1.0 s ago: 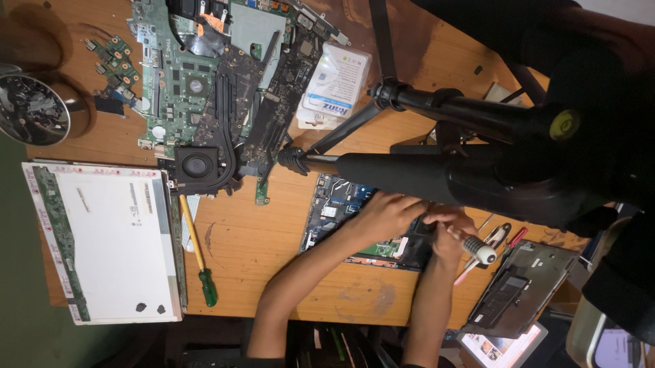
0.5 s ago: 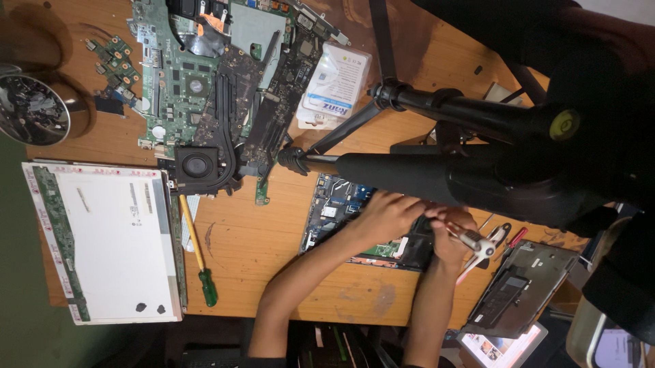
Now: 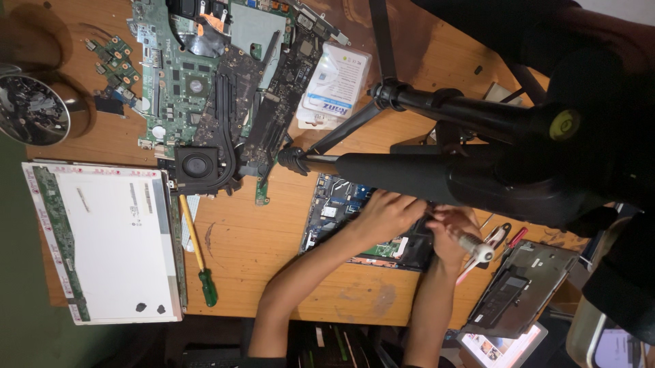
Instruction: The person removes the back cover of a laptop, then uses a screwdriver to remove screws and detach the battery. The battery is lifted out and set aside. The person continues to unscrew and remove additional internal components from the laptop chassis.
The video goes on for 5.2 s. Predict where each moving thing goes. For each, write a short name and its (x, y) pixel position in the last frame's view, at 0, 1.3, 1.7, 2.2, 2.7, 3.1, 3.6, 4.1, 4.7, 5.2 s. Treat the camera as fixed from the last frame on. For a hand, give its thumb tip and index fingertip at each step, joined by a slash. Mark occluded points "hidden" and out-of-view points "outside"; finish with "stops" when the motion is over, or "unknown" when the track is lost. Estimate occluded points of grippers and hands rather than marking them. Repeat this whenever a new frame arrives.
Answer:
precision screwdriver with white and black handle: (471, 243) (482, 241) (481, 251) (444, 263) (438, 255) (426, 251) (429, 257) (426, 249) (424, 258) (434, 261)
left hand: (418, 210)/(417, 207) (416, 212)/(426, 206) (421, 216)/(430, 214) (384, 216)/(393, 215) (376, 213)/(385, 210) (382, 214)/(384, 211) (383, 216)/(381, 214) (384, 212)/(388, 211) (387, 218)/(380, 215) (389, 215)/(386, 214)
right hand: (431, 221)/(440, 215) (441, 223)/(444, 217) (450, 230)/(458, 224) (423, 241)/(421, 233) (416, 234)/(416, 225) (405, 240)/(416, 229) (413, 245)/(409, 233) (408, 245)/(411, 228) (401, 240)/(401, 228) (398, 238)/(406, 226)

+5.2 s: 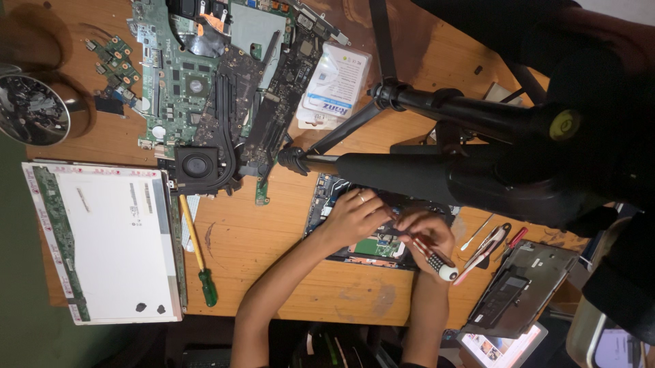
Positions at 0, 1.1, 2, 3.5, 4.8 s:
precision screwdriver with white and black handle: (435, 262) (448, 247) (476, 215) stops
left hand: (389, 216)/(387, 215) (384, 213)/(388, 208) (380, 212)/(391, 199) (393, 210)/(402, 197) (427, 229)/(424, 219)
right hand: (399, 238)/(406, 227) (411, 231)/(417, 220) (477, 236)/(476, 242) (426, 238)/(450, 219) (425, 242)/(449, 223)

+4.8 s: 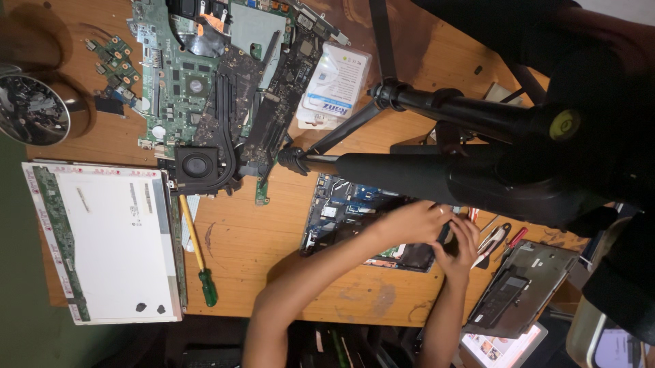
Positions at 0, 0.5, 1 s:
left hand: (428, 228)/(424, 219) (439, 213)/(448, 202) (446, 206)/(450, 198)

